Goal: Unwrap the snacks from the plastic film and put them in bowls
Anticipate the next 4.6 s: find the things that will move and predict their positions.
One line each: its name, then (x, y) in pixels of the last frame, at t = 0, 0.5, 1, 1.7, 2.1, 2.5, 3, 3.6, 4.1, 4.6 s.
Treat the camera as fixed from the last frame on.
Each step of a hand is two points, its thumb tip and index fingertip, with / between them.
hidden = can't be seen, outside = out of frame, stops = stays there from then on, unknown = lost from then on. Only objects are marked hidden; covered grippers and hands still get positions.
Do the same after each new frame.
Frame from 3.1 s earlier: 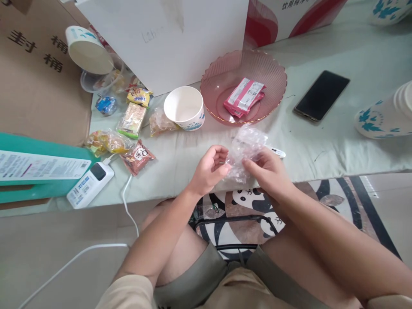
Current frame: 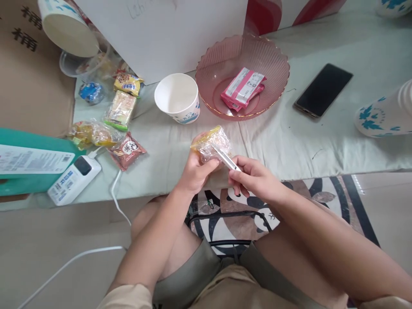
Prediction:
clear plastic film: (213, 143) (204, 139) (200, 143) (212, 150) (208, 143) (217, 151) (225, 157) (204, 165) (189, 159) (196, 157)
yellow snack packet: (210, 143) (200, 140) (203, 146) (215, 154) (210, 143) (210, 148) (224, 158) (233, 149) (235, 163) (276, 112)
white utility knife: (229, 160) (228, 163) (253, 144) (258, 145) stops
left hand: (223, 159)/(211, 137) (211, 153)/(200, 128) (204, 154)/(181, 129) (195, 152)/(193, 151) (170, 155)/(168, 161) (194, 159)/(195, 146) (203, 170)/(199, 174) (169, 151)/(170, 162) (139, 131)/(145, 145) (155, 136)/(150, 146)
right hand: (224, 173)/(229, 172) (229, 164)/(231, 178) (259, 142)/(257, 140) (238, 165)/(227, 159) (265, 143)/(257, 143) (233, 175)/(232, 148) (266, 137)/(258, 138) (226, 175)/(213, 159) (230, 175)/(227, 156) (279, 129)/(282, 98)

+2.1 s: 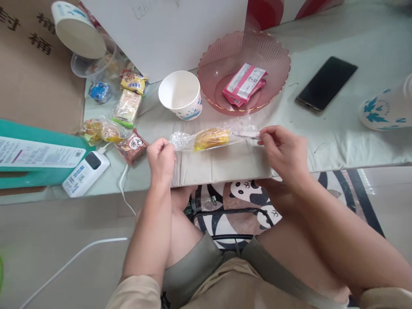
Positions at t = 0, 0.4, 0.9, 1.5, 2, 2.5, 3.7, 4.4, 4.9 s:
clear plastic film: (209, 137) (218, 145) (225, 151) (205, 158) (191, 153) (197, 151) (200, 167) (219, 149) (217, 134)
yellow snack packet: (211, 138) (212, 143) (225, 152) (234, 143) (236, 157) (275, 104) (221, 74) stops
left hand: (173, 150)/(171, 155) (196, 154)/(196, 141) (204, 164)/(200, 168) (171, 142)/(173, 155) (144, 126)/(149, 140) (158, 131)/(153, 141) (176, 136)/(165, 149) (200, 145)/(197, 143) (170, 138)/(162, 138)
right hand: (264, 137)/(257, 137) (233, 168)/(232, 141) (266, 131)/(257, 132) (226, 168)/(214, 152) (231, 169)/(227, 150) (274, 118)/(277, 89) (233, 148)/(217, 140) (261, 127)/(259, 125) (274, 122)/(269, 127)

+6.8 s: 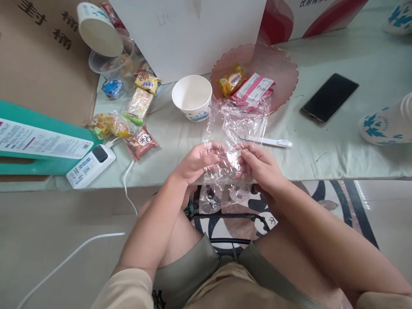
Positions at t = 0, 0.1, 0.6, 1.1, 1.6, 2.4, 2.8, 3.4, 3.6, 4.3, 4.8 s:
clear plastic film: (230, 153) (230, 151) (227, 172) (226, 163) (228, 157) (228, 161) (228, 163) (236, 159) (222, 149) hidden hidden
left hand: (222, 156)/(225, 152) (225, 159)/(222, 154) (214, 159)/(216, 157) (215, 156)/(207, 131) (212, 148)/(210, 146) (212, 157)/(217, 149) (210, 153)/(211, 158) (239, 166)/(237, 151) (220, 148)/(215, 141) (205, 108)/(203, 107) unknown
right hand: (236, 150)/(234, 151) (236, 152)/(232, 150) (250, 152)/(252, 156) (237, 157)/(241, 140) (239, 157)/(242, 160) (241, 161)/(240, 152) (250, 154)/(249, 162) (233, 164)/(236, 165) (239, 157)/(236, 152) (237, 158)/(233, 162) (236, 158)/(234, 161)

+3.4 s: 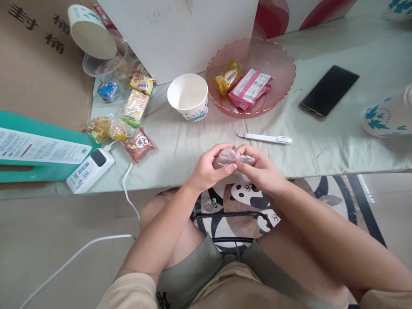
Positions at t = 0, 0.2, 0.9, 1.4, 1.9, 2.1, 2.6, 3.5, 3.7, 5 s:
clear plastic film: (234, 158) (220, 149) hidden hidden hidden hidden hidden hidden hidden hidden
white utility knife: (265, 137) (265, 137) (265, 137) (265, 137) (265, 137) (256, 137) (256, 140) (259, 137) (266, 141) (266, 141)
brown panda snack packet: (138, 145) (138, 145) (138, 145) (138, 145) (145, 138) (184, 142) (213, 131) (208, 133) (226, 140) (221, 149)
clear plastic film: (138, 145) (138, 145) (138, 145) (138, 145) (146, 138) (185, 141) (214, 131) (209, 133) (226, 140) (215, 137)
left hand: (237, 165)/(235, 149) (217, 147)/(212, 140) (201, 108)/(199, 106) unknown
right hand: (231, 164)/(234, 164) (237, 156)/(234, 151) (235, 157)/(231, 161) (235, 156)/(232, 159) (236, 154)/(233, 157) (253, 145)/(249, 141) (255, 147)/(253, 148) (260, 141)/(260, 138) (238, 154)/(240, 135) (241, 153)/(234, 150)

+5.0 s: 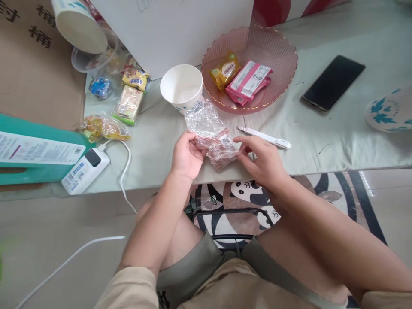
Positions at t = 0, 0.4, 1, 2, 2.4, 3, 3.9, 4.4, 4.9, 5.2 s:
brown panda snack packet: (218, 148) (213, 142) (224, 147) (233, 158) (234, 154) (219, 156) (257, 80) stops
clear plastic film: (211, 135) (208, 138) (208, 145) (213, 164) (189, 161) (172, 154) (178, 157) (209, 144) (215, 152) (212, 149)
left hand: (195, 132)/(194, 134) (176, 128)/(169, 130) (190, 138)/(187, 155) (190, 140)/(188, 156) (141, 130)/(141, 139) (136, 129)/(136, 137) (166, 122)/(175, 131) (193, 144)/(201, 138) (163, 118)/(162, 127) (179, 127)/(176, 130)
right hand: (239, 151)/(232, 149) (266, 142)/(258, 149) (240, 161)/(231, 167) (222, 166)/(226, 136) (241, 151)/(235, 143) (220, 166)/(217, 144) (210, 161)/(208, 136) (244, 124)/(241, 137) (262, 117)/(249, 134) (255, 121)/(253, 131)

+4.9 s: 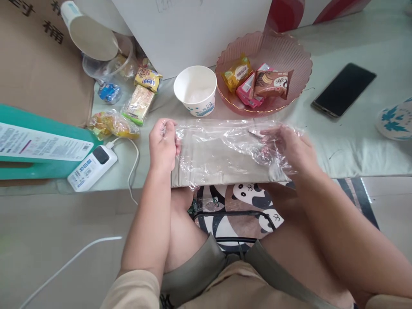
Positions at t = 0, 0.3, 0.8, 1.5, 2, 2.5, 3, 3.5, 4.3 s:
clear plastic film: (230, 153) (226, 150) (232, 155) (209, 174) (231, 141) (229, 148) (232, 156) (230, 154) (245, 144)
left hand: (177, 117)/(175, 127) (191, 127)/(187, 130) (180, 136)/(175, 137) (194, 160)/(201, 143) (190, 127)/(202, 128) (216, 145)/(215, 141) (219, 152)/(218, 141) (223, 151)/(224, 145) (237, 154)/(231, 140)
right hand: (278, 121)/(261, 136) (270, 124)/(266, 134) (287, 129)/(286, 135) (258, 165)/(255, 140) (243, 146)/(243, 151) (247, 147)/(244, 145) (245, 147)/(251, 127) (240, 156)/(237, 150) (243, 154)/(250, 154)

